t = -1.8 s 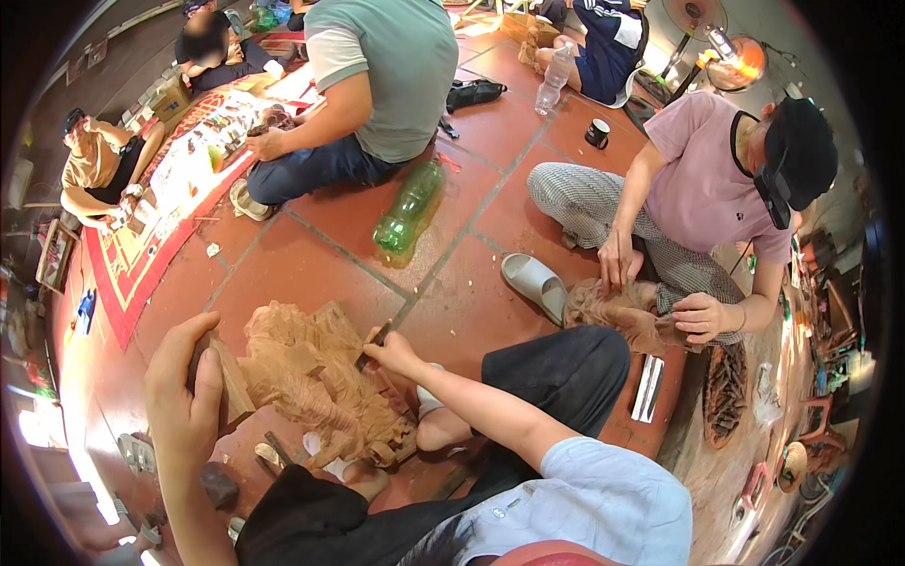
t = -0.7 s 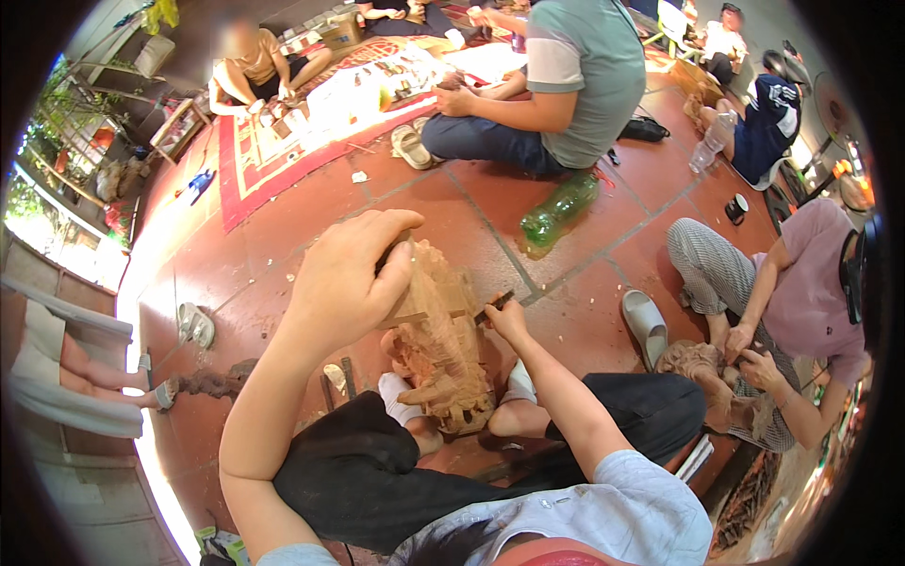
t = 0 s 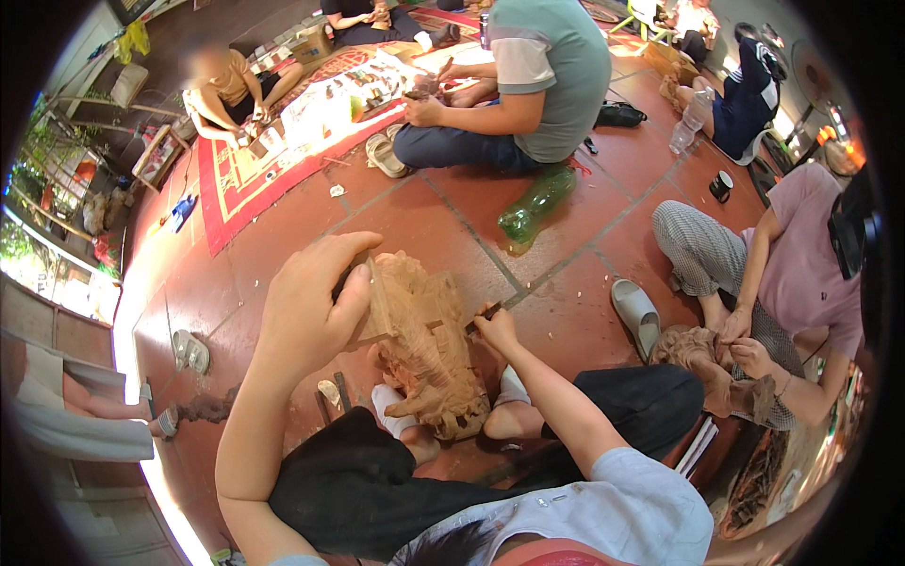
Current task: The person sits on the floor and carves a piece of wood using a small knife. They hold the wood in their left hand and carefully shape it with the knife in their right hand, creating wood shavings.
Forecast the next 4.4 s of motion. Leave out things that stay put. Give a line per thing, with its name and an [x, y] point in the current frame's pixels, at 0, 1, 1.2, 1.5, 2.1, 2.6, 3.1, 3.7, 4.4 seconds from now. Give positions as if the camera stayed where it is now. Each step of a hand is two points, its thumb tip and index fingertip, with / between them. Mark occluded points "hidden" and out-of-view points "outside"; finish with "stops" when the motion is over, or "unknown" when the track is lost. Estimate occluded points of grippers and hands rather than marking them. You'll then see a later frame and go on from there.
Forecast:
light brown carved wooden statue: [421, 337] [423, 344] [425, 341] [417, 342] [443, 335] [441, 335] [412, 356] [399, 371] [394, 372]
left hand: [355, 274]/[368, 242] [361, 272]/[365, 241] [365, 268]/[367, 238] [353, 264]/[356, 238] [348, 254]/[357, 229] [337, 260]/[349, 237] [363, 271]/[363, 242] [371, 269]/[369, 238] [374, 263]/[374, 228]

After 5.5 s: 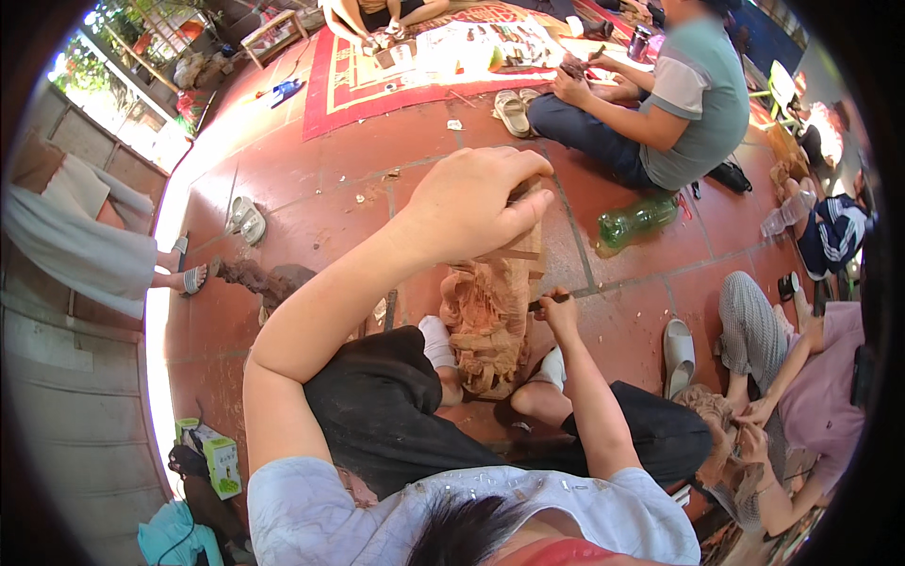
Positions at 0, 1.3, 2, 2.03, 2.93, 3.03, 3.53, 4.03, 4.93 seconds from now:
light brown carved wooden statue: [492, 297] [554, 288] [555, 286] [553, 287] [488, 314] [485, 317] [478, 315] [479, 318] [494, 320]
small dark carving knife: [549, 301] [557, 294] [544, 282] [543, 281] [555, 292] [557, 294] [552, 291] [549, 301] [556, 301]
left hand: [541, 199]/[543, 169] [536, 183]/[542, 165] [521, 171]/[530, 155] [519, 171]/[528, 155] [540, 202]/[541, 177] [543, 200]/[545, 178] [541, 198]/[541, 180] [541, 196]/[541, 178] [540, 197]/[538, 172]
right hand: [543, 299]/[545, 298] [549, 290]/[549, 290] [539, 279]/[544, 279] [537, 280]/[542, 279] [545, 288]/[548, 292] [549, 289]/[552, 291] [548, 285]/[549, 288] [541, 298]/[543, 300] [548, 297]/[545, 294]

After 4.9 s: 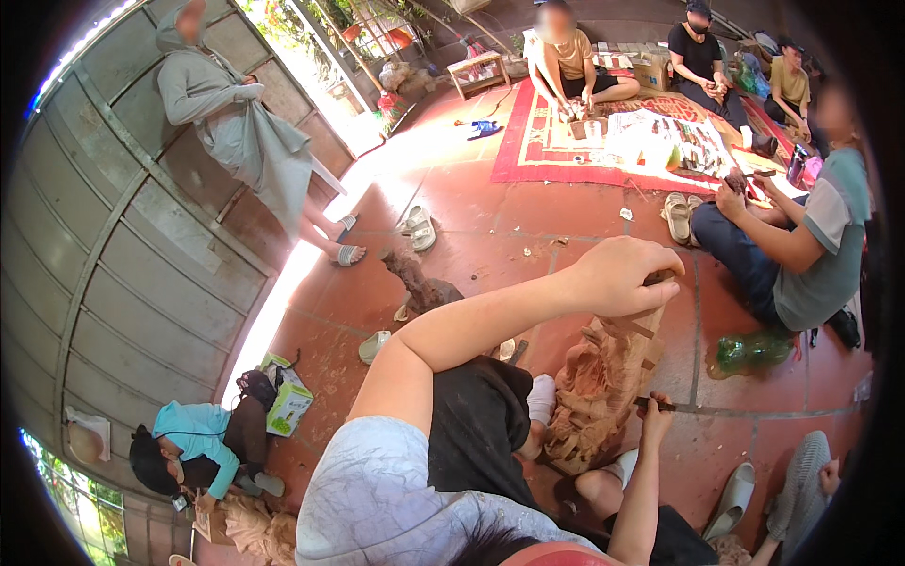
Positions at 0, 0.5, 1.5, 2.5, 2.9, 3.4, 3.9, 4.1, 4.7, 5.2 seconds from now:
light brown carved wooden statue: [602, 379] [600, 377] [592, 367] [581, 370] [600, 363] [587, 366] [601, 369] [628, 365] [623, 366] [585, 373]
small dark carving knife: [656, 405] [648, 405] [656, 406] [669, 411] [660, 404] [649, 391] [656, 400] [647, 397] [651, 396] [669, 387]
right hand: [651, 398]/[650, 395] [649, 400]/[646, 398] [653, 400]/[648, 398] [659, 402]/[655, 399] [656, 397]/[653, 392] [650, 391]/[647, 386] [655, 392]/[649, 388] [650, 392]/[645, 390] [653, 391]/[650, 387] [664, 379]/[660, 375]

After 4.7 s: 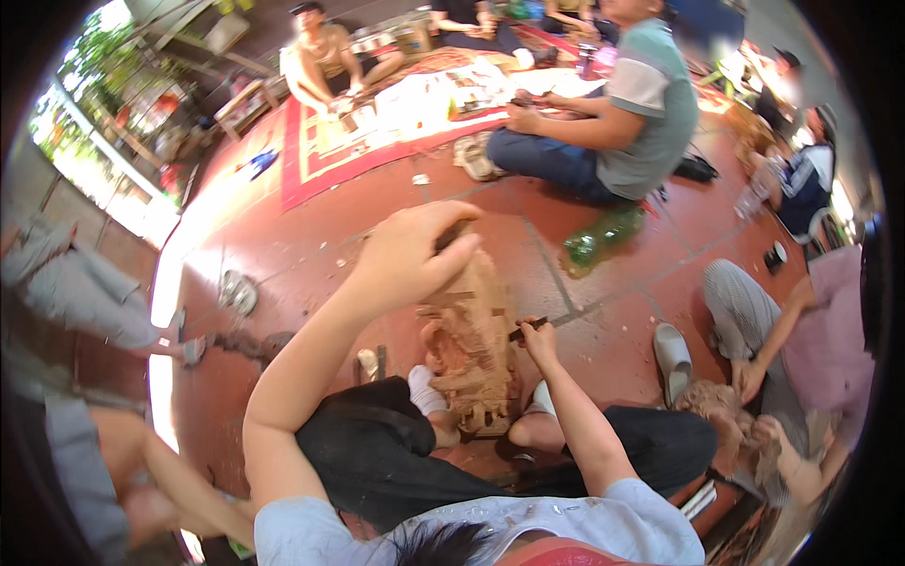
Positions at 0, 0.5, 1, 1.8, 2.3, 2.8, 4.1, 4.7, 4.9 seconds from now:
light brown carved wooden statue: [467, 337] [436, 361] [436, 362] [439, 364] [438, 364] [440, 365] [437, 363] stops
small dark carving knife: [529, 328] [541, 312] [539, 323] [532, 329] [536, 328] [544, 325] [529, 340] [540, 335] [547, 333]

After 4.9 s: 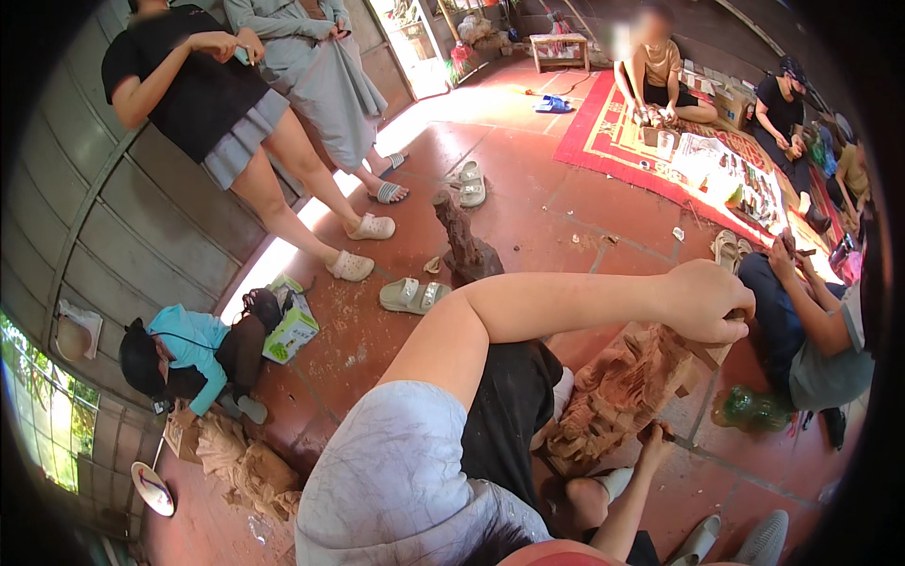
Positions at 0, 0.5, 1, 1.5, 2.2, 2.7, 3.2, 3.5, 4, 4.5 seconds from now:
light brown carved wooden statue: [628, 382] [632, 385] [640, 390] [641, 388] [637, 382] [635, 377] [633, 374] [682, 386] [681, 405] [706, 398]
small dark carving knife: [667, 436] [668, 434] [669, 433] [661, 433] [663, 434] [666, 437] [665, 438] [666, 437] [659, 426] [657, 420]
left hand: [739, 333]/[741, 318] [734, 329]/[736, 317] [736, 325]/[737, 318] [739, 326]/[740, 317] [739, 331]/[740, 315] [740, 331]/[740, 316] [740, 332]/[742, 316] [735, 315]/[740, 307] [733, 301]/[742, 295] [721, 323]/[733, 310]

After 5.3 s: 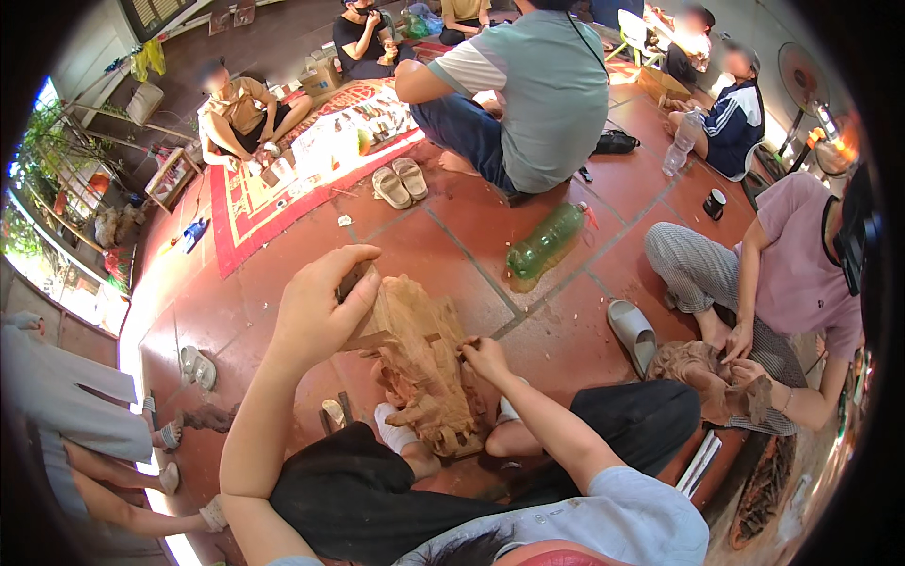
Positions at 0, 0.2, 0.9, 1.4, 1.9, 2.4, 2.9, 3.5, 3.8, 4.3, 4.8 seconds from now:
light brown carved wooden statue: [419, 357] [422, 358] [394, 371] [387, 394] [388, 395] [380, 395] [431, 355] [433, 352] [439, 349] [442, 348] [438, 364]
small dark carving knife: [468, 347] [490, 340] [483, 339] [483, 337] [481, 333] [488, 333] [491, 335] [465, 343] [461, 349] [468, 344] [475, 338]

